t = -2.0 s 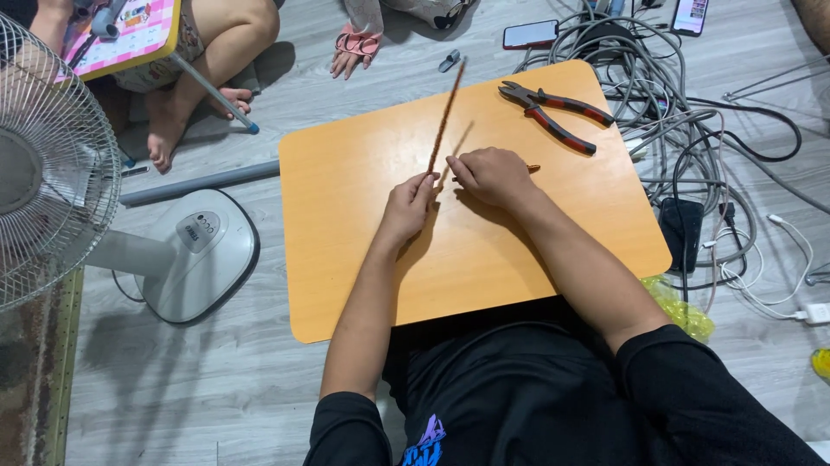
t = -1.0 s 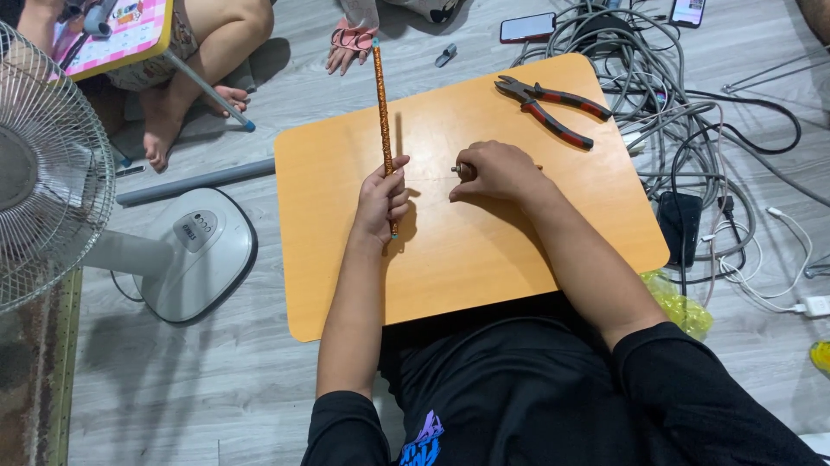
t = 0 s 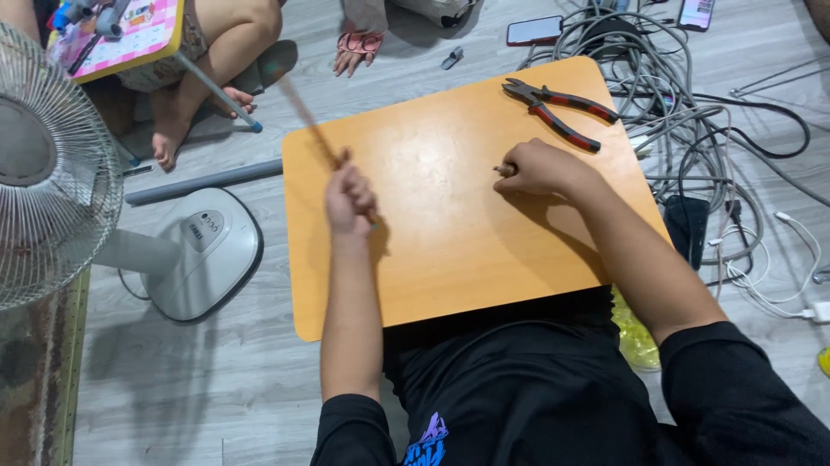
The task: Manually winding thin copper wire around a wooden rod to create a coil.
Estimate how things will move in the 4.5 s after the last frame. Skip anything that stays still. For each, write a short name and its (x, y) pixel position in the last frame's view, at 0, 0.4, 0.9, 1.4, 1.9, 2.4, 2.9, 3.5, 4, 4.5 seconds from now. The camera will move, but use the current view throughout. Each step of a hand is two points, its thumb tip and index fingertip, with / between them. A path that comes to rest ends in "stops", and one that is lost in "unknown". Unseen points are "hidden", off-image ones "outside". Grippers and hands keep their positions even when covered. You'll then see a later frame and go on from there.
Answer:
copper-wrapped rod: (329, 150) (318, 151) (302, 106) (302, 106) (395, 164) (338, 149) (353, 145) (439, 190) (306, 171) (281, 173)
copper-wound motor armature: (532, 172) (577, 198) (582, 211) (577, 202) (609, 205) (581, 228) (545, 254) (625, 179) (585, 224) (584, 205)
left hand: (349, 166)/(348, 148) (338, 163)/(337, 146) (327, 147)/(329, 132) (328, 156)/(332, 140) (370, 215)/(369, 222) (353, 171)/(363, 168) (383, 164)/(361, 131) (440, 217)/(447, 227) (339, 218)/(340, 226) (312, 208)/(319, 212)
right hand: (502, 188)/(512, 184) (545, 213)/(555, 211) (557, 228)/(566, 227) (549, 218)/(568, 218) (584, 224)/(596, 215) (558, 250)/(561, 238) (529, 276)/(535, 268) (594, 193)/(603, 196) (563, 242)/(578, 236) (558, 224)/(570, 220)

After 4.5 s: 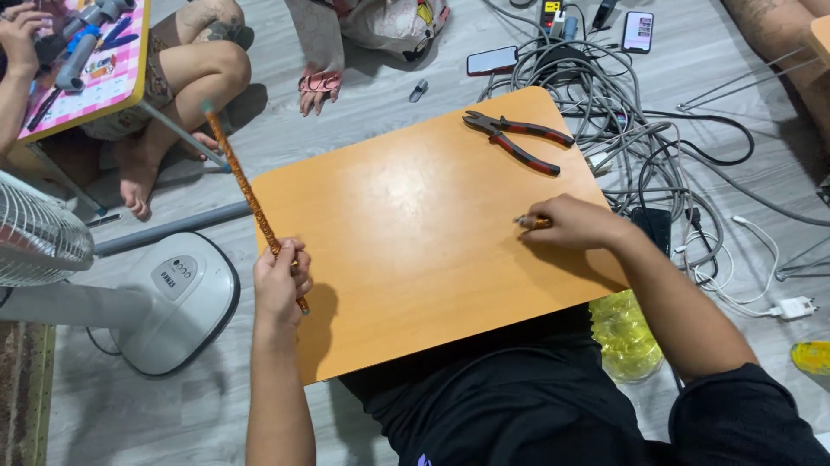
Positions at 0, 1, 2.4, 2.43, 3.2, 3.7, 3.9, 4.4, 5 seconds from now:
copper-wrapped rod: (257, 211) (197, 250) (196, 253) (200, 245) (336, 190) (378, 169) (378, 170) (385, 167) (376, 175)
copper-wound motor armature: (551, 224) (559, 238) (629, 192) (622, 191) (562, 211) (554, 219) stops
left hand: (290, 244)/(296, 247) (211, 276)/(215, 284) (226, 282)/(241, 272) (231, 277)/(245, 266) (350, 199)/(362, 185) (391, 186)/(402, 180) (393, 187)/(407, 178) (396, 187)/(412, 185) (380, 183)/(385, 191)
right hand: (529, 243)/(540, 239) (548, 260)/(556, 255) (595, 175)/(595, 172) (584, 180)/(585, 174) (501, 194)/(527, 157) (395, 213)/(390, 185) (420, 194)/(427, 192) (430, 193)/(441, 200) (419, 188)/(443, 193)

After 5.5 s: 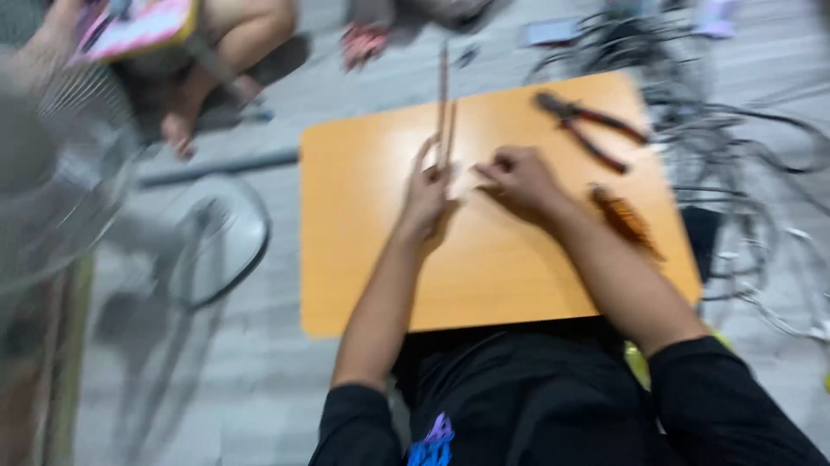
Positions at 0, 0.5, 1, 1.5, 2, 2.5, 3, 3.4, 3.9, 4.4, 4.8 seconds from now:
copper-wrapped rod: (441, 137) (452, 141) (448, 148) (451, 144) (437, 139) (436, 141) (429, 137) (430, 141) (429, 152) (431, 152) (422, 157)
left hand: (452, 169)/(434, 140) (450, 167)/(454, 154) (456, 173)/(454, 172) (451, 174)/(461, 166) (441, 162)/(449, 157) (439, 157)/(446, 159) (431, 158)/(446, 155) (429, 158)/(436, 145) (421, 160)/(430, 154) (439, 164)/(442, 164) (432, 165)/(424, 159)
right hand: (475, 175)/(498, 179) (479, 168)/(505, 174) (475, 166)/(505, 174) (480, 156)/(512, 171) (481, 154)/(513, 170) (478, 155)/(509, 170) (478, 151)/(510, 160) (490, 143)/(520, 158) stops

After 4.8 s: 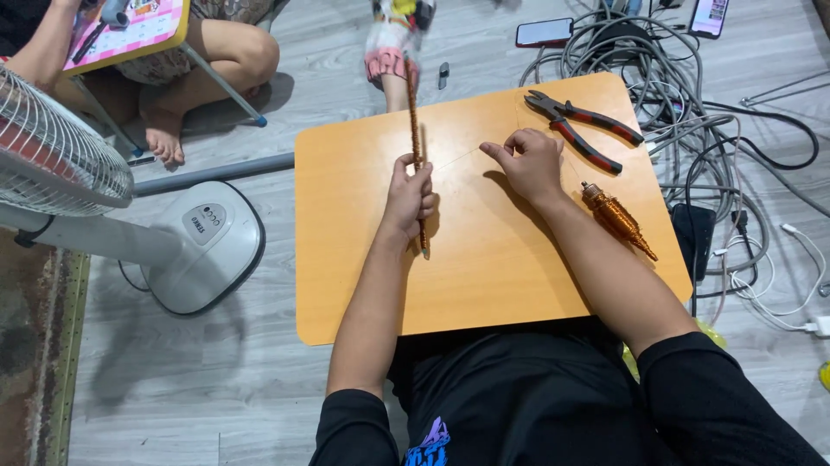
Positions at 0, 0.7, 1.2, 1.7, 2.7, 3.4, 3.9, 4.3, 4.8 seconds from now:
copper-wrapped rod: (418, 155) (421, 152) (424, 160) (427, 160) (421, 160) (411, 161) (417, 165) (416, 169) (426, 176)
left hand: (427, 163)/(419, 157) (430, 159)/(433, 154) (437, 161)/(424, 157) (429, 159)/(437, 160) (419, 152)/(420, 153) (415, 152)/(423, 156) (414, 160)/(425, 156) (425, 159)/(431, 167) (424, 162)/(434, 157)

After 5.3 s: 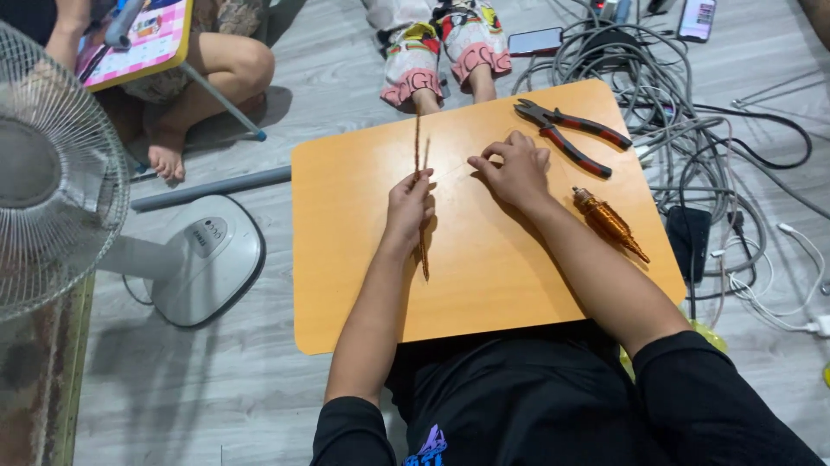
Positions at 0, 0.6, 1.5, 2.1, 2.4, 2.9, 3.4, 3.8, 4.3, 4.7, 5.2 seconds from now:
left hand: (424, 174)/(431, 170) (415, 173)/(423, 177) (410, 170)/(426, 170) (404, 170)/(418, 163) (413, 170)/(423, 165) (405, 171)/(420, 174) (422, 169)/(426, 171) (413, 169)/(425, 166) (419, 166)/(426, 165) (414, 168)/(424, 165) (424, 171)/(423, 170)
right hand: (471, 160)/(485, 163) (473, 160)/(486, 164) (472, 162)/(485, 165) (472, 160)/(488, 164) (475, 156)/(490, 162) (473, 157)/(498, 174) stops

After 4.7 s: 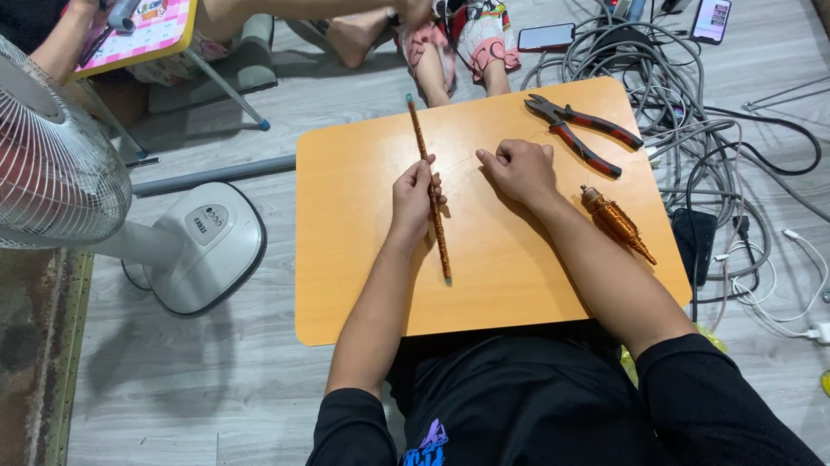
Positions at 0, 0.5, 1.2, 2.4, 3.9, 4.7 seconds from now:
right hand: (480, 154)/(504, 170) (478, 156)/(501, 171) (486, 160)/(494, 165) (463, 177)/(475, 184) (465, 184)/(473, 186) (467, 174)/(477, 176)

